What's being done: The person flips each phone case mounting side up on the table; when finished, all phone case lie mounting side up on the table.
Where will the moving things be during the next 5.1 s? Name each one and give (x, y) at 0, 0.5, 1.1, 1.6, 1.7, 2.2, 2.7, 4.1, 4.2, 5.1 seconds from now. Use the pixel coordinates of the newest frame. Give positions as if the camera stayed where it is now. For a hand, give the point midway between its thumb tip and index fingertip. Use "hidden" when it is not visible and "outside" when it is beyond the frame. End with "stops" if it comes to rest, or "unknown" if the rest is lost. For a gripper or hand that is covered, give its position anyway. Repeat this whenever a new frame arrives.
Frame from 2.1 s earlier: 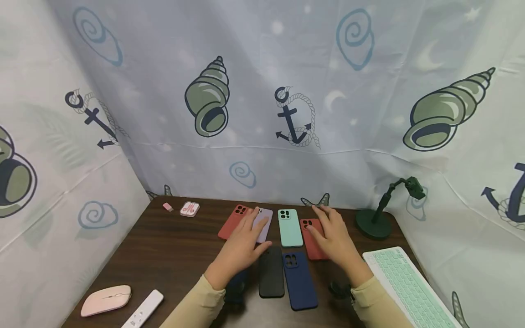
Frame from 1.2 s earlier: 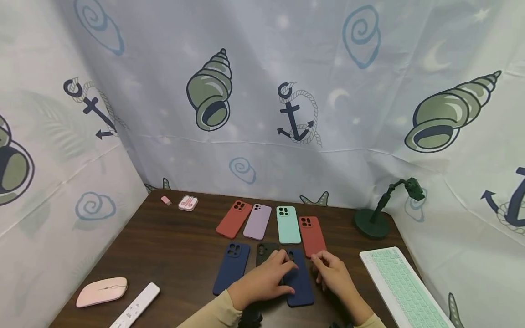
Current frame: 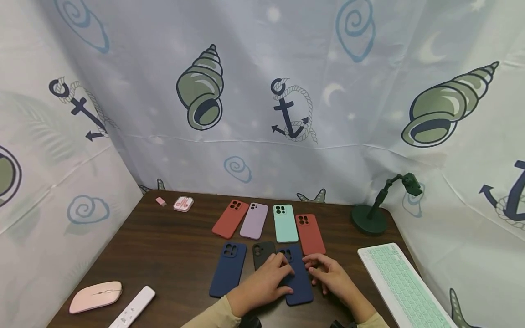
left hand: (287, 283) (291, 277) (296, 273) (293, 267) (293, 267) (291, 269) (287, 269) (282, 269) (282, 270) (255, 245)
right hand: (298, 263) (300, 262) (300, 264) (296, 268) (296, 267) (296, 264) (296, 266) (301, 258) (301, 258) (270, 247)

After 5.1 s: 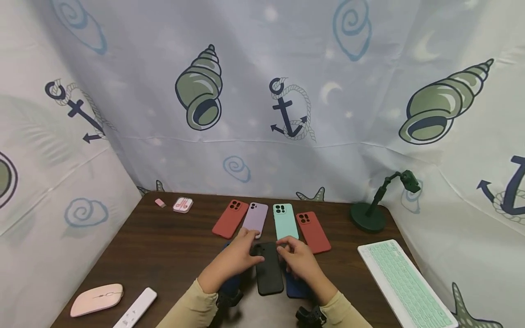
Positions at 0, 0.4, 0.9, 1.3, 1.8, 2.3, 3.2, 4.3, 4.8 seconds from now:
left hand: (256, 244) (254, 252) (257, 255) (258, 256) (259, 255) (260, 252) (255, 249) (252, 251) (249, 258)

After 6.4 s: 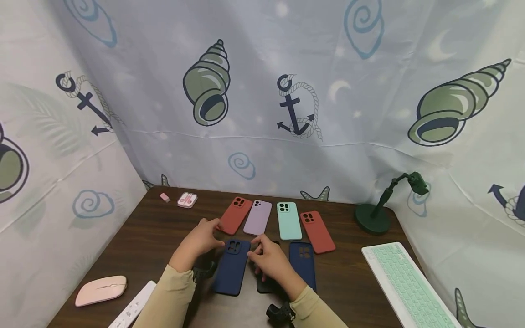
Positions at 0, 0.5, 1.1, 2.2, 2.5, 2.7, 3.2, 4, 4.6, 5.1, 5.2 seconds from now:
left hand: (218, 237) (222, 249) (223, 248) (234, 239) (238, 239) (237, 239) (240, 235) (225, 241) (225, 248) (225, 212) (224, 208)
right hand: (243, 248) (242, 250) (242, 248) (239, 246) (238, 245) (239, 245) (237, 254) (238, 254) (238, 253) (241, 241) (241, 235)

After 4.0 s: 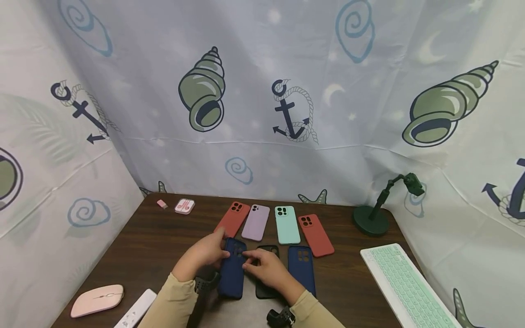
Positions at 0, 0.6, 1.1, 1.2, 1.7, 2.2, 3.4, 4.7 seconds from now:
left hand: (222, 247) (223, 253) (223, 217) (221, 213) (215, 212) (225, 222) (227, 220) (219, 212)
right hand: (236, 260) (237, 259) (239, 245) (239, 239) (234, 207) (234, 217) stops

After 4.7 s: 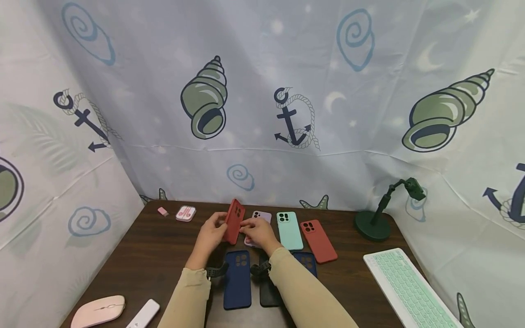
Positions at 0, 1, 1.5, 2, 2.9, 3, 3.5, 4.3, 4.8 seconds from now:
left hand: (221, 219) (215, 227) (228, 221) (252, 228) (254, 234) (254, 234) (255, 235) (256, 233) (253, 226)
right hand: (235, 226) (234, 225) (251, 215) (262, 227) (262, 232) stops

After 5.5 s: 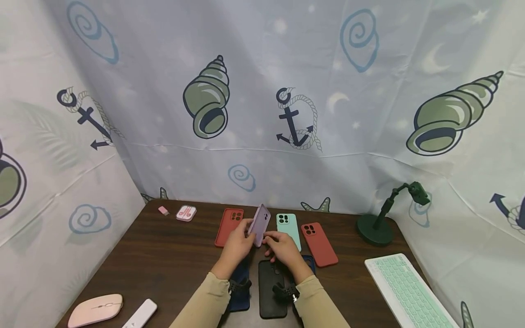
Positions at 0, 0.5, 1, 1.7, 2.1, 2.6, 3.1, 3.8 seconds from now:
left hand: (248, 225) (245, 227) (242, 233) (251, 228) (271, 229) (278, 228) (278, 233) (280, 233)
right hand: (257, 235) (257, 235) (257, 235) (262, 227) (283, 224) (292, 229) stops

